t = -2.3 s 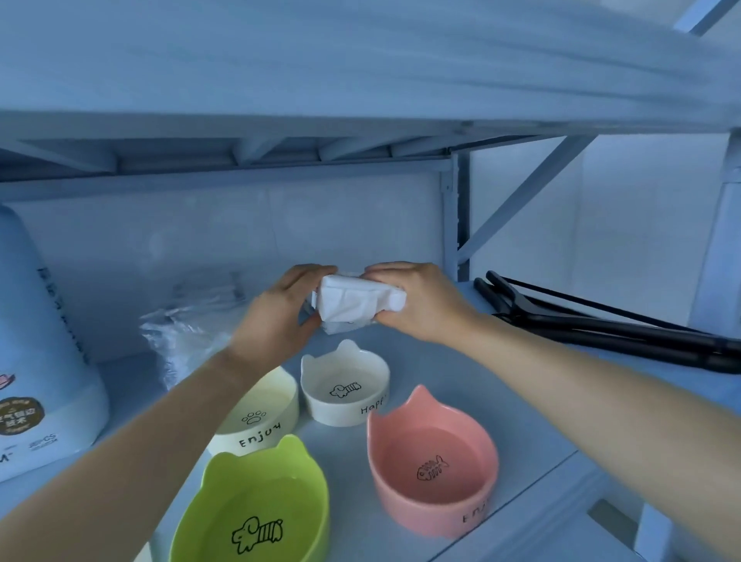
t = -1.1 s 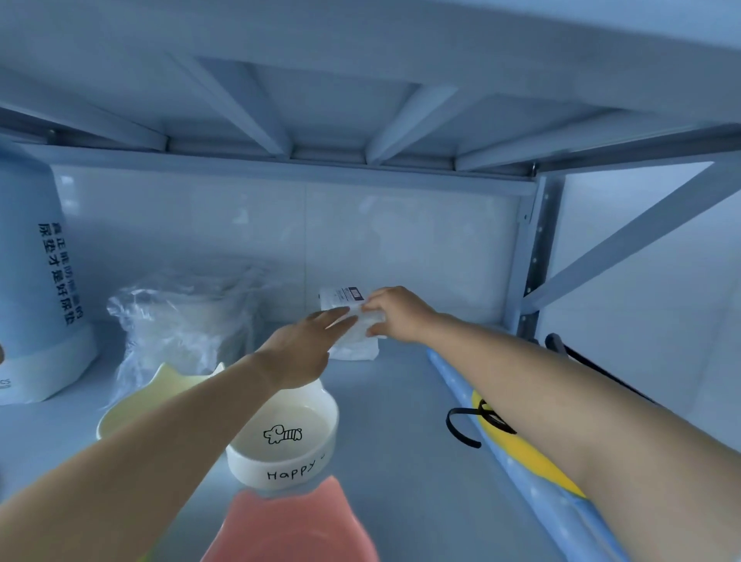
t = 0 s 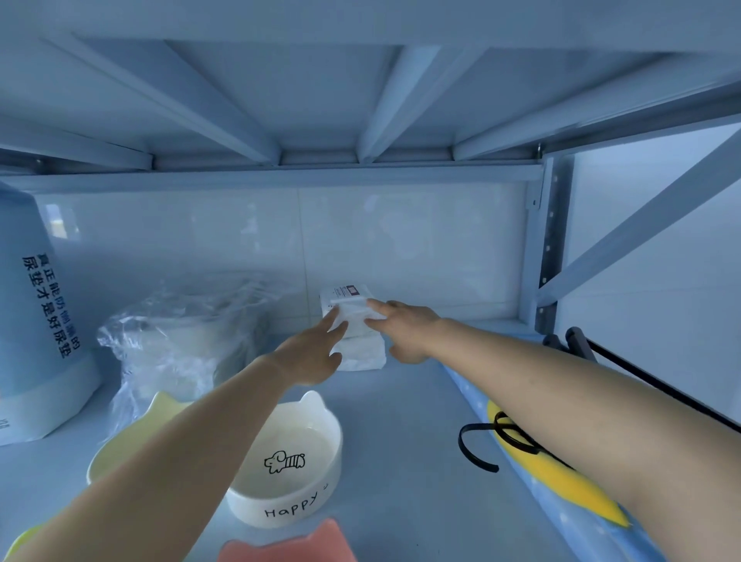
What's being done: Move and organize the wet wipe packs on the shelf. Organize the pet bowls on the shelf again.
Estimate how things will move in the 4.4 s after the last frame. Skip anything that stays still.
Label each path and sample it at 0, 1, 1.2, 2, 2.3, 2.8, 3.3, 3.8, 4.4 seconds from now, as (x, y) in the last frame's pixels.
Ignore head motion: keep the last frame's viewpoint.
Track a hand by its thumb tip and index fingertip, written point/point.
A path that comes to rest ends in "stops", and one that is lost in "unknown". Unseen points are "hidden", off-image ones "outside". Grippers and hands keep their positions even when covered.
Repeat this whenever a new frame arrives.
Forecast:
clear plastic bag of wipes: (185, 342) (193, 345) (187, 346) (266, 333) (266, 333) (259, 332) stops
cream 'Enjoy' pet bowl: (139, 438) (139, 438) (139, 438) (139, 438) (139, 438) (139, 438) (139, 469) (201, 464) (279, 427)
white 'Happy' pet bowl: (285, 463) (285, 463) (285, 463) (285, 463) (285, 463) (285, 463) (272, 460) (315, 446) (363, 418)
left hand: (339, 350)/(346, 316) (165, 346)/(169, 318) (147, 356)/(162, 321) (242, 337)/(255, 309) (239, 343)/(252, 309) (186, 397)/(211, 369) (196, 478)/(206, 464) (257, 464)/(259, 452) (284, 466)/(294, 441)
right hand: (394, 341)/(363, 314) (199, 339)/(198, 306) (188, 352)/(196, 321) (277, 343)/(280, 312) (276, 344)/(277, 312) (250, 394)/(246, 353) (223, 505)/(252, 476) (292, 497)/(298, 480) (368, 450)/(369, 437)

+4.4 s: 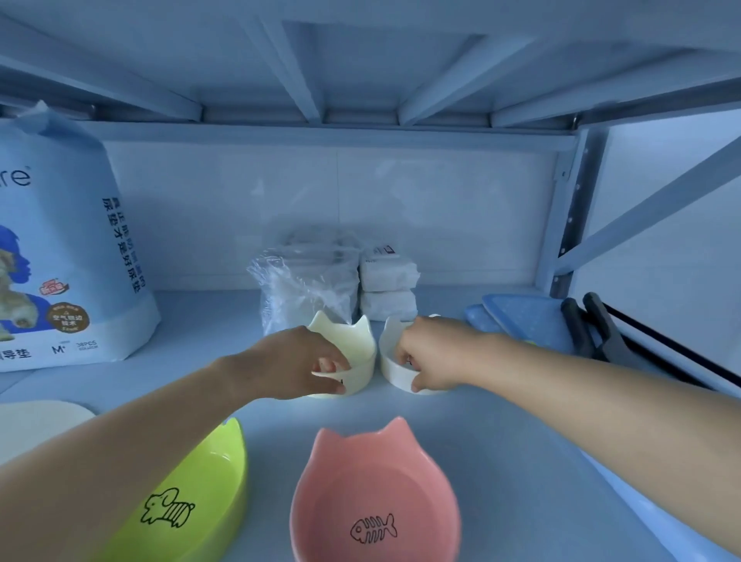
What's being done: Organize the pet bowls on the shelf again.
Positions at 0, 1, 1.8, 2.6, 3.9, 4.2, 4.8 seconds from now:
cream 'Enjoy' pet bowl: (337, 357) (331, 355) (319, 371) stops
white 'Happy' pet bowl: (408, 355) (400, 350) (377, 364) stops
green pet bowl: (185, 498) (185, 498) (185, 498) (204, 472) (299, 343) (315, 317) (315, 328)
pink pet bowl: (375, 504) (375, 504) (375, 504) (356, 511) (386, 358) (403, 314) (401, 314)
left hand: (345, 387)/(349, 369) (337, 366)/(341, 363) (307, 375)/(319, 353) outside/(196, 545) (287, 385)/(300, 356) (317, 343)/(328, 321) (321, 362)/(328, 340)
right hand: (413, 379)/(416, 368) (437, 350)/(422, 359) (368, 365)/(358, 346) outside (372, 398)/(394, 403) (392, 341)/(400, 347) (395, 343)/(385, 330)

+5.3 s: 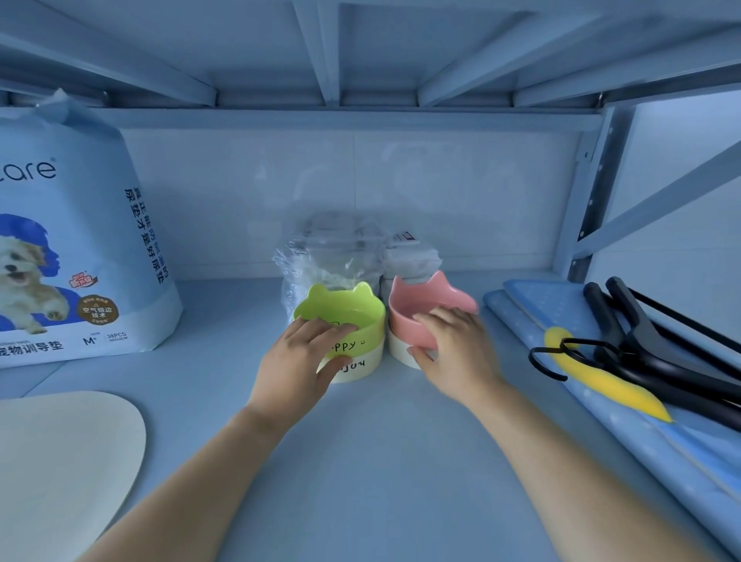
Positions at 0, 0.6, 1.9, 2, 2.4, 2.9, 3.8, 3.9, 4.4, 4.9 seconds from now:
left hand: (346, 360)/(353, 331) (341, 353)/(353, 330) (347, 362)/(358, 328) (347, 362)/(359, 327) (346, 362)/(357, 327) (347, 365)/(358, 328) (342, 365)/(350, 322) (343, 366)/(353, 323) (361, 374)/(375, 335) (369, 422)/(385, 391)
right hand: (415, 347)/(416, 320) (418, 353)/(417, 325) (415, 346)/(407, 314) (416, 348)/(409, 317) (414, 357)/(409, 319) (414, 351)/(410, 312) (412, 357)/(401, 316) (412, 355)/(398, 314) (416, 360)/(405, 320) (408, 434)/(403, 396)

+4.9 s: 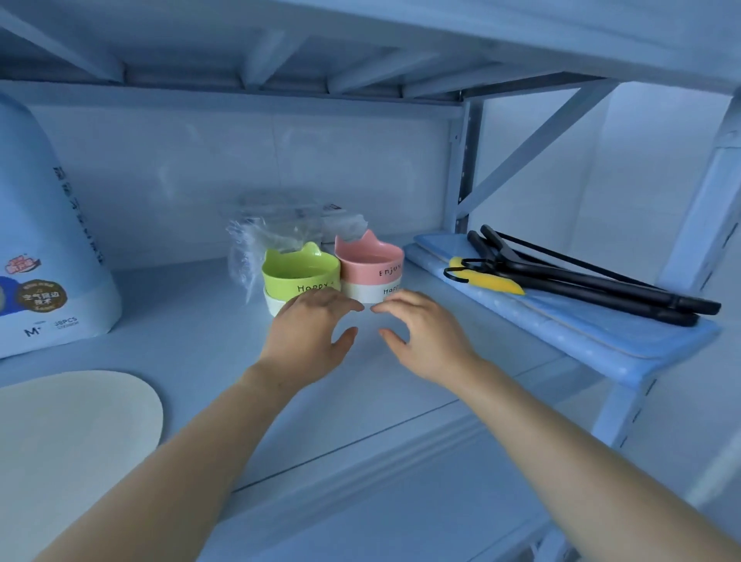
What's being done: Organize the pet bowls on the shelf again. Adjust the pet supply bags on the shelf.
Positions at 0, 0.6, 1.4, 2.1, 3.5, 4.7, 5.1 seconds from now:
blue honeycare pet pad bag: (41, 238) (41, 238) (41, 238) outside (151, 209) (148, 200) (148, 201)
left hand: (352, 326)/(359, 304) (60, 431)/(78, 396) outside outside (108, 285)/(50, 209) (153, 305)/(150, 278) (142, 298)/(132, 271)
right hand: (382, 326)/(372, 304) (133, 407)/(124, 387) (27, 346)/(9, 328) (24, 293)/(35, 228) (182, 286)/(184, 225) (178, 290)/(183, 266) (184, 290)/(190, 265)

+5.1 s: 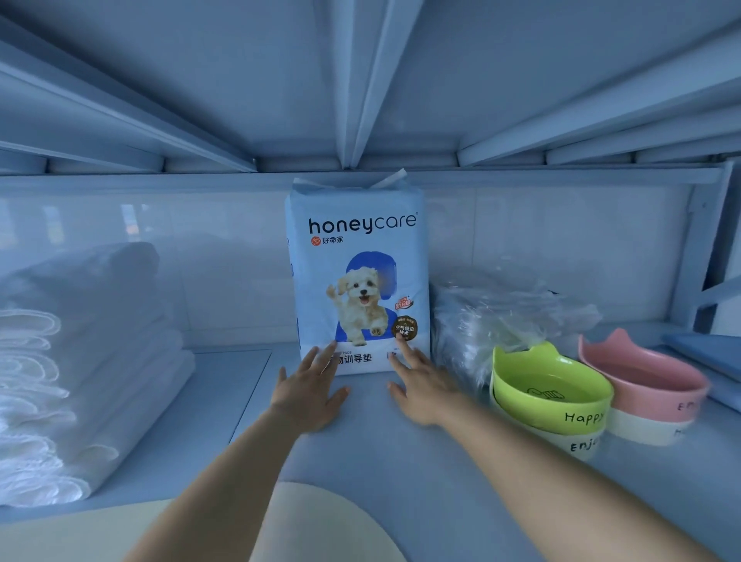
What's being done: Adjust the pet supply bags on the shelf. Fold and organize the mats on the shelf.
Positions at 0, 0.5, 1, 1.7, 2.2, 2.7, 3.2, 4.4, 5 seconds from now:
large cream oval mat: (289, 527) (289, 527) (289, 527) (289, 527) (289, 527) outside outside outside outside
left hand: (348, 384)/(337, 350) (349, 394)/(343, 365) (317, 428)/(323, 432) (192, 530)/(216, 488) outside outside (115, 531)/(159, 482) (318, 430)/(320, 426) (353, 510)/(347, 450)
right hand: (388, 380)/(390, 349) (387, 392)/(391, 364) (379, 425)/(372, 420) (283, 512)/(303, 491) outside/(107, 541) outside/(127, 520) (248, 513)/(266, 475) (456, 410)/(426, 394) (388, 500)/(376, 459)

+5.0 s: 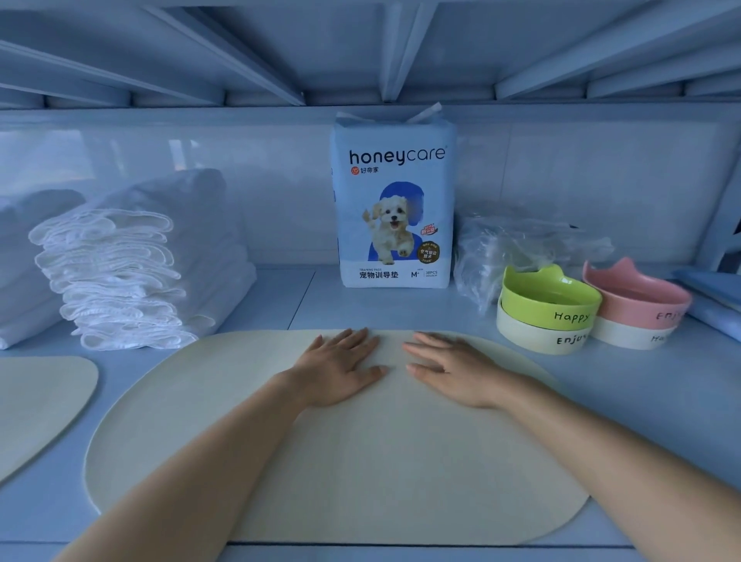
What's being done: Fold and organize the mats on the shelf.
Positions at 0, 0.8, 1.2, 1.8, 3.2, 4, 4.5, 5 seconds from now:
large cream oval mat: (342, 438) (231, 380) stops
cream oval mat: (37, 403) (37, 403) (37, 403) (37, 403) outside (193, 446) (190, 457) (211, 456)
left hand: (382, 366)/(379, 333) (32, 414)/(55, 404) outside outside outside (191, 446)/(236, 422) (146, 375)/(161, 358) (155, 376)/(159, 343)
right hand: (408, 363)/(400, 341) (108, 403)/(99, 395) outside outside outside (300, 447)/(299, 411) (226, 368)/(232, 351) (234, 353)/(238, 329)

